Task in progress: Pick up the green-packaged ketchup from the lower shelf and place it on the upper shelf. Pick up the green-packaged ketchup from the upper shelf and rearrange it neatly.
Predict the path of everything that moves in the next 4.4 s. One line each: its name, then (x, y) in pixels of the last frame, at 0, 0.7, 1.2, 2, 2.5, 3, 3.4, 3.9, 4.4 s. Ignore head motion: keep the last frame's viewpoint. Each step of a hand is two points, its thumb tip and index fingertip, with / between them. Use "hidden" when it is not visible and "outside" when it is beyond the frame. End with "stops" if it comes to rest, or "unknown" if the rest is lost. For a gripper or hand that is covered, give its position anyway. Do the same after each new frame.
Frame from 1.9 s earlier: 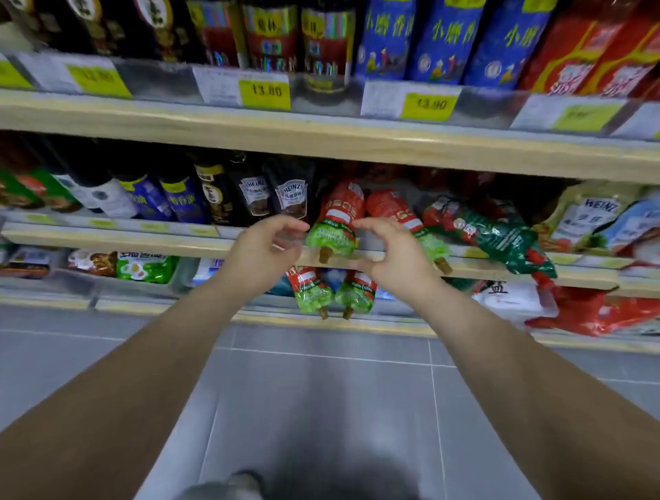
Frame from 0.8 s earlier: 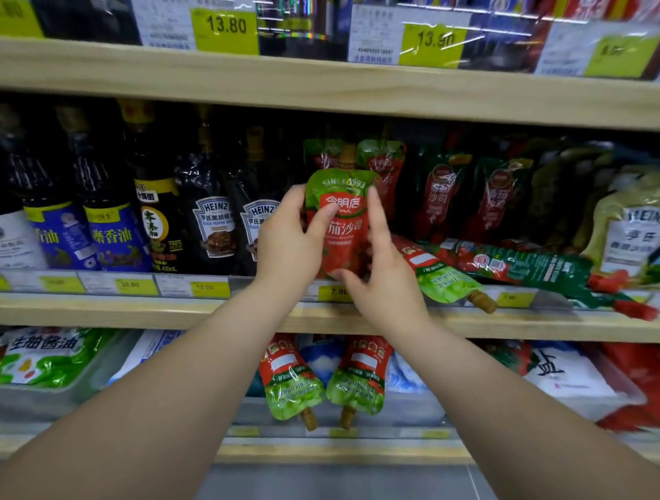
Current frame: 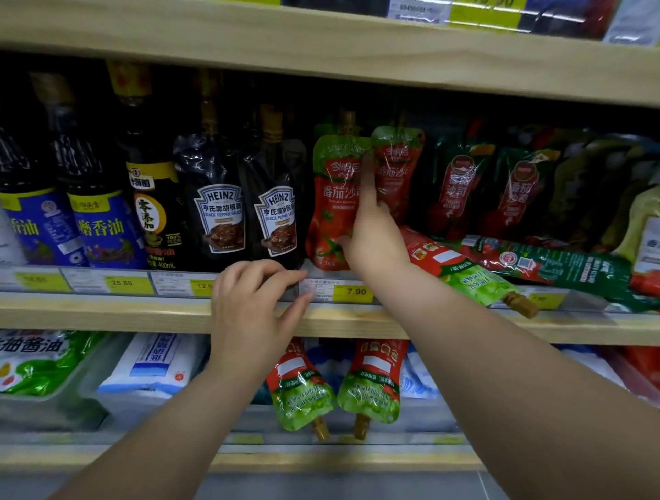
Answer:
red ketchup pouch with light green top: (454, 266) (405, 245) (450, 264) (448, 224) (420, 216) (400, 200) (407, 197) stops
dark green ketchup pouch with red cap: (547, 266) (547, 266) (547, 266) (547, 266) (547, 266) (547, 266) (547, 266) (541, 265) (574, 255)
left hand: (310, 292)/(300, 272) (361, 296)/(352, 266) (449, 298)/(440, 234) (434, 205)/(429, 205) (384, 285)/(373, 269) (374, 302)/(370, 277) (417, 295)/(404, 268) (540, 301)/(538, 238) (552, 263)/(561, 238)
right hand: (349, 238)/(370, 154) (385, 273)/(406, 210) (499, 288)/(463, 253) (431, 263)/(493, 175) (413, 253)/(457, 168) (405, 232)/(432, 155) (452, 257)/(477, 206) (606, 299)/(576, 275) (623, 251)/(646, 190)

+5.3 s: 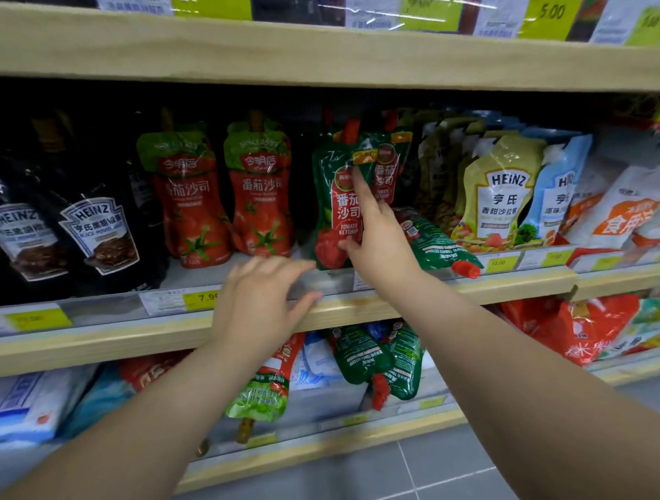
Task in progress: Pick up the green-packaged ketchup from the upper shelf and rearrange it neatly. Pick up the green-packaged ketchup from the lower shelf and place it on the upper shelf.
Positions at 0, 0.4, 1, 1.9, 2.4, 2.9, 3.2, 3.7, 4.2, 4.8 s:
dark green ketchup pouch with red cap: (343, 204) (327, 194) stops
dark green ketchup pouch with red cap: (431, 243) (431, 243) (426, 233) (472, 217) (430, 198) (402, 193) (394, 191) stops
dark green ketchup pouch with red cap: (360, 353) (360, 353) (360, 353) (360, 353) (360, 353) (360, 353) (360, 353) (360, 353) (358, 350) (381, 334)
left hand: (322, 289)/(310, 261) (317, 303)/(309, 269) (351, 294)/(341, 255) (427, 202)/(430, 191) (400, 249)/(388, 202) (369, 291)/(359, 264) (369, 292)/(360, 265) (352, 372)/(357, 350) (350, 400)/(352, 352) (378, 328)/(369, 326)
right hand: (344, 238)/(356, 164) (336, 229)/(336, 158) (400, 279)/(411, 236) (467, 223)/(502, 151) (413, 233)/(449, 155) (399, 231)/(419, 156) (398, 226)/(413, 155) (381, 360)/(381, 328) (381, 384)/(377, 379) (386, 348)/(421, 292)

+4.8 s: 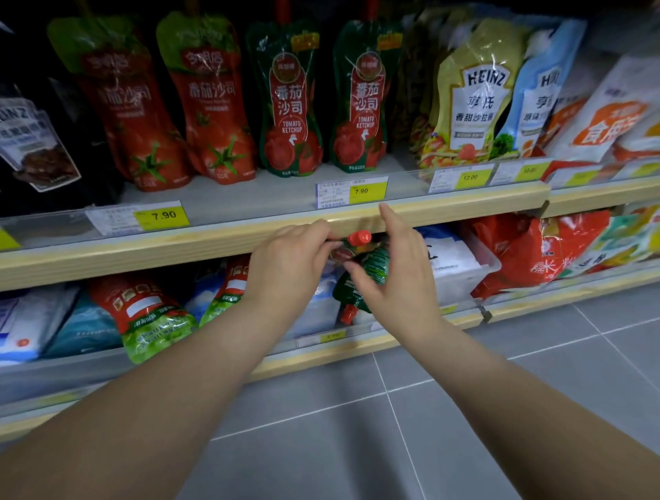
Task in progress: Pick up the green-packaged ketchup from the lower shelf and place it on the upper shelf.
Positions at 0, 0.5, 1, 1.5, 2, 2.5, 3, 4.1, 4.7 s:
dark green ketchup pouch with red cap: (345, 250) (346, 222) (398, 94) (374, 112) (386, 112) stops
dark green ketchup pouch with red cap: (366, 276) (366, 276) (366, 276) (366, 276) (366, 276) (373, 274) (368, 262) (327, 102) (325, 108)
left hand: (338, 240)/(332, 241) (332, 143)/(338, 141) (324, 196)/(312, 165) (317, 225)/(308, 188) (315, 228)/(309, 195) (323, 306)/(334, 282) (361, 287)/(355, 244) (326, 171)/(276, 89) (319, 163)/(282, 103)
right hand: (349, 263)/(384, 205) (320, 272)/(386, 169) (377, 147)/(449, 41) (370, 158)/(412, 69) (381, 169)/(424, 105) (376, 314)/(356, 277) (384, 260)/(374, 257) (383, 174)/(394, 139) (367, 206)/(370, 172)

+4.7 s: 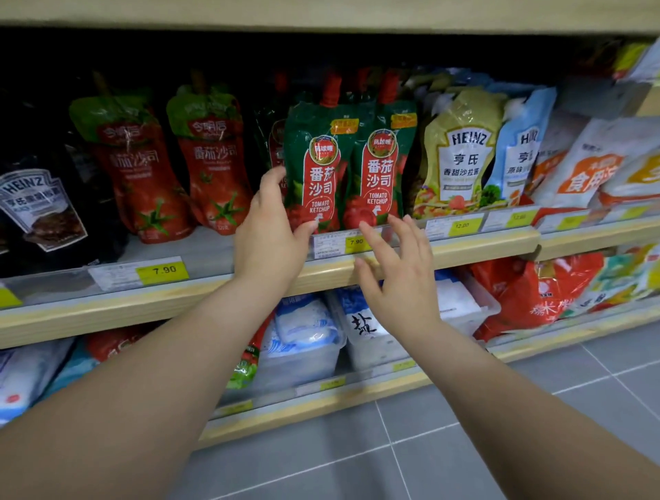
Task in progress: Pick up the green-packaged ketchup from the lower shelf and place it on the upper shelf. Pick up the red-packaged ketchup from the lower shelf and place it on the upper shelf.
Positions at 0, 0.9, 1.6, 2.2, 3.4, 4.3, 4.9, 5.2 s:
red ketchup pouch with light green top: (247, 359) (219, 350) (185, 357) (157, 264) (235, 184) (251, 182) stops
red ketchup pouch with light green top: (119, 343) (119, 343) (119, 343) (119, 343) (119, 343) (135, 360) (117, 350) (125, 321)
left hand: (315, 217)/(280, 164) (181, 372)/(195, 336) (204, 383)/(179, 313) (202, 324)/(109, 244) (246, 231)/(187, 159) (79, 417)/(91, 363) (91, 359)/(103, 341) (79, 296)/(90, 283)
right hand: (363, 255)/(365, 223) (241, 411)/(230, 350) (223, 318)/(215, 308) (197, 185)/(196, 164) (286, 274)/(293, 238) (178, 419)/(154, 375) (104, 354)/(108, 303) (93, 398)/(123, 286)

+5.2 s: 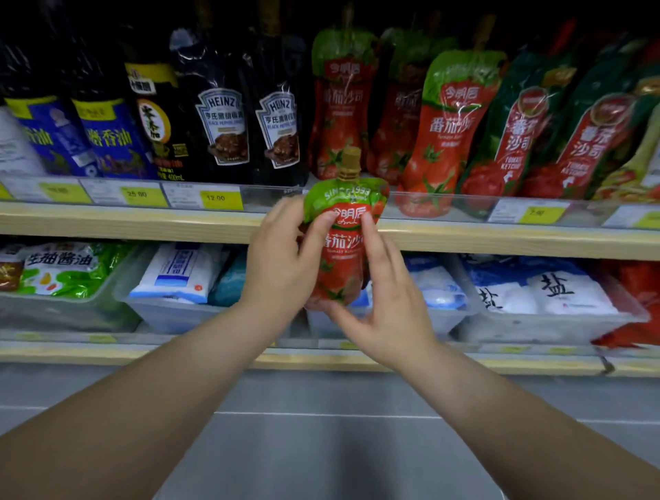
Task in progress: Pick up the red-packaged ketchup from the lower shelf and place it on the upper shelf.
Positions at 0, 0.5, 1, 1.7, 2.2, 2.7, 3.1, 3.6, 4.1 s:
red ketchup pouch with light green top: (449, 132) (449, 132) (449, 132) (455, 119) (444, 133) (430, 128) (438, 123) stops
red ketchup pouch with light green top: (342, 239) (351, 142) (345, 123) (351, 118) (349, 118) (352, 118) stops
left hand: (328, 209)/(329, 200) (297, 172)/(291, 150) (300, 210)/(291, 184) (360, 171)/(318, 106) (372, 162)/(329, 90) (373, 166)/(334, 93) (492, 176)/(479, 107) (526, 172)/(520, 94) (513, 171)/(512, 83)
right hand: (317, 296)/(369, 207) (348, 203)/(383, 120) (339, 175)/(370, 90) (409, 157)/(434, 103) (420, 168)/(484, 87) (403, 167)/(459, 92) (537, 179)/(600, 118) (552, 174)/outside (558, 179)/outside

